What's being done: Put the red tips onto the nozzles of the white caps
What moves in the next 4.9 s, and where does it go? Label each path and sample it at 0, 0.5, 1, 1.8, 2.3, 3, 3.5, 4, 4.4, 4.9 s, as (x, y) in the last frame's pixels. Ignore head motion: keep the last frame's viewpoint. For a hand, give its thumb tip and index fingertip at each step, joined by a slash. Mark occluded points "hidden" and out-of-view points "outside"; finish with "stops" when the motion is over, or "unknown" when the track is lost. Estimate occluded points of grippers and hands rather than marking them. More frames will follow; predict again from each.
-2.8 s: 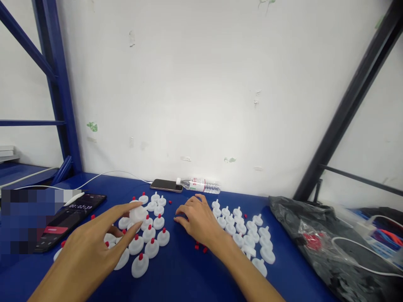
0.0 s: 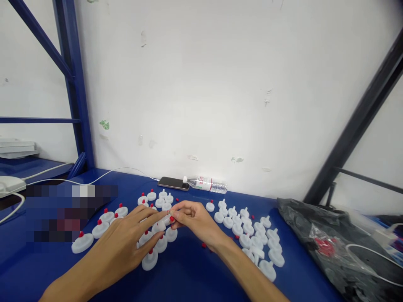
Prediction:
white nozzle cap: (161, 225) (160, 224) (160, 222) (165, 216) (166, 218) (165, 231) (180, 210) (182, 209) (187, 216) (173, 227)
left hand: (159, 230)/(169, 214) (157, 229)/(164, 219) (157, 228)/(164, 215) (148, 218)/(166, 211) (154, 222)/(170, 211) (159, 233)/(174, 218) (157, 227)/(172, 211) (151, 225)/(168, 220) (148, 225)/(163, 222) (149, 226)/(162, 224)
right hand: (171, 213)/(169, 214) (170, 213)/(168, 213) (167, 240)/(165, 237) (166, 221)/(169, 211) (169, 216)/(170, 210) (161, 228)/(151, 219) (171, 210)/(168, 207) (174, 208)/(171, 207) (179, 201)/(182, 213) (173, 212)/(171, 220)

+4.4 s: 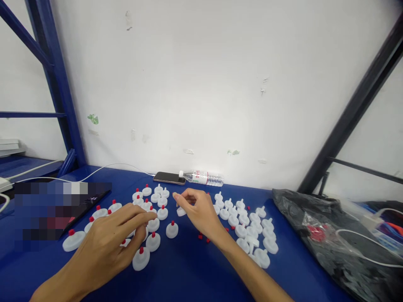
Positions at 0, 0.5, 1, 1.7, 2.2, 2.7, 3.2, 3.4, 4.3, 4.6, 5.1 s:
white nozzle cap: (181, 211) (167, 222) stops
white nozzle cap: (162, 201) (162, 201) (162, 200) (161, 199) (152, 218) (147, 211) (149, 215) (150, 215) (165, 207) (180, 191) (185, 189)
left hand: (142, 221)/(157, 217) (142, 222)/(156, 219) (143, 221)/(159, 220) (144, 221)/(157, 217) (151, 218)/(160, 207) (146, 215)/(153, 201) (149, 215)/(158, 207) (153, 216)/(158, 209) (153, 224)/(161, 206) (148, 222)/(160, 211) (147, 221)/(158, 217)
right hand: (173, 196)/(178, 207) (168, 207)/(166, 215) (159, 210)/(157, 198) (166, 201)/(157, 197) (174, 185)/(150, 210) (179, 211)/(179, 213) (165, 207)/(166, 202) (162, 213)/(163, 209) (161, 216)/(155, 201) (174, 194)/(173, 182) (179, 188)/(183, 187)

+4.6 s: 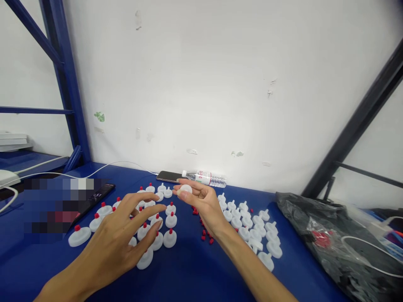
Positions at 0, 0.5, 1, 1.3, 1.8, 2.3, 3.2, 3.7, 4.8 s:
white nozzle cap: (185, 190) (190, 189) (180, 214) stops
white nozzle cap: (159, 195) (159, 195) (159, 195) (159, 195) (159, 195) (159, 195) (169, 211) (156, 211) (171, 222)
left hand: (152, 220)/(164, 210) (151, 219)/(163, 216) (150, 219)/(162, 217) (150, 220)/(163, 219) (149, 216)/(159, 218) (144, 207)/(152, 205) (163, 225)/(165, 206) (159, 219)/(162, 198) (169, 235)/(173, 212)
right hand: (179, 193)/(177, 181) (183, 187)/(187, 187) (175, 206)/(177, 208) (188, 193)/(183, 194) (191, 196)/(186, 198) (177, 198)/(171, 193) (171, 208)/(168, 206) (208, 224)/(209, 224) (182, 221)/(182, 214)

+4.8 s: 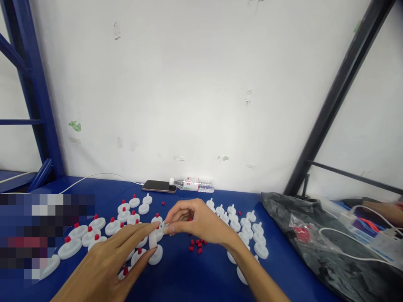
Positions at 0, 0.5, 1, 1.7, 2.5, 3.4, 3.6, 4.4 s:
white nozzle cap: (155, 237) (152, 233) (175, 206) (173, 211) (184, 210) (173, 220) (170, 221) (169, 220)
white nozzle cap: (144, 208) (144, 208) (144, 208) (144, 208) (144, 208) (144, 208) (144, 208) (148, 200)
small red tip: (166, 228) hidden hidden hidden hidden hidden hidden (170, 213)
left hand: (152, 252)/(158, 226) (143, 239)/(155, 221) (140, 236)/(149, 220) (138, 237)/(151, 229) (139, 239)/(151, 231) (136, 238)/(149, 230) (132, 238)/(147, 231) (152, 202)/(146, 199)
right hand: (165, 235)/(166, 226) (152, 238)/(141, 224) (177, 195)/(166, 207) (172, 205)/(167, 217) (169, 207)/(171, 209) (174, 214)/(168, 218) (171, 217)/(165, 220) (191, 201)/(188, 202)

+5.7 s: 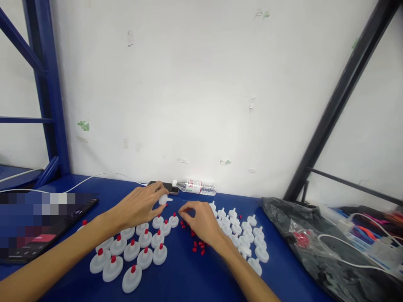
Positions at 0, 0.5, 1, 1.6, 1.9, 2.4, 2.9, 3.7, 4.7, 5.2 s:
white nozzle cap: (164, 200) (170, 205) (171, 207) (177, 206) (180, 207) (182, 207) (159, 200) (154, 212) hidden hidden
small red tip: hidden (180, 205) (178, 207) (180, 210) (181, 212) (179, 211) (167, 209) (155, 206) hidden hidden
left hand: (164, 200)/(168, 194) (170, 206)/(176, 197) (171, 209)/(176, 199) (176, 206)/(181, 200) (176, 208)/(185, 200) (175, 208)/(188, 202) (157, 201)/(163, 195) (155, 204)/(154, 199) (167, 200)/(176, 195) (172, 203)/(178, 199)
right hand: (182, 213)/(177, 214) (178, 206)/(181, 203) (179, 208)/(183, 203) (178, 216)/(176, 195) (177, 218)/(172, 203) (172, 221)/(172, 202) (188, 194)/(179, 193) (185, 219)/(184, 219) (177, 209)/(176, 204) (175, 207)/(175, 205)

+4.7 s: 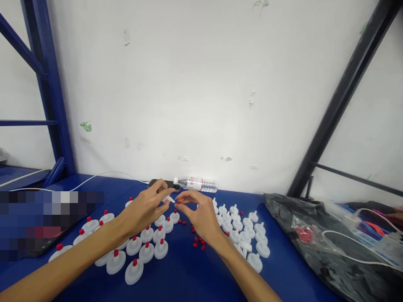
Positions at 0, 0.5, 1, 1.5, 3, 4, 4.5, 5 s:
white nozzle cap: (167, 198) (170, 200) (172, 199) hidden (175, 217) (174, 219) hidden hidden
small red tip: (178, 202) (176, 203) hidden hidden (176, 211) (175, 212) hidden hidden
white cap with red tip: (161, 249) (161, 249) (161, 249) (161, 249) (161, 249) (161, 249) (161, 256) (154, 236)
white cap with red tip: (146, 253) (146, 253) (146, 253) (146, 253) (146, 253) (146, 253) (143, 249) (140, 245)
left hand: (167, 197)/(176, 192) (171, 200)/(178, 196) (176, 205)/(181, 192) (171, 213)/(184, 201) (170, 204)/(170, 205) (173, 206)/(178, 206) (179, 234)/(187, 233) (168, 216)/(169, 223)
right hand: (176, 206)/(175, 201) (174, 204)/(174, 202) (180, 206)/(170, 204) (178, 208)/(168, 208) (184, 215)/(178, 218) (212, 196)/(207, 195) (211, 209)/(210, 210) (212, 208)/(209, 210)

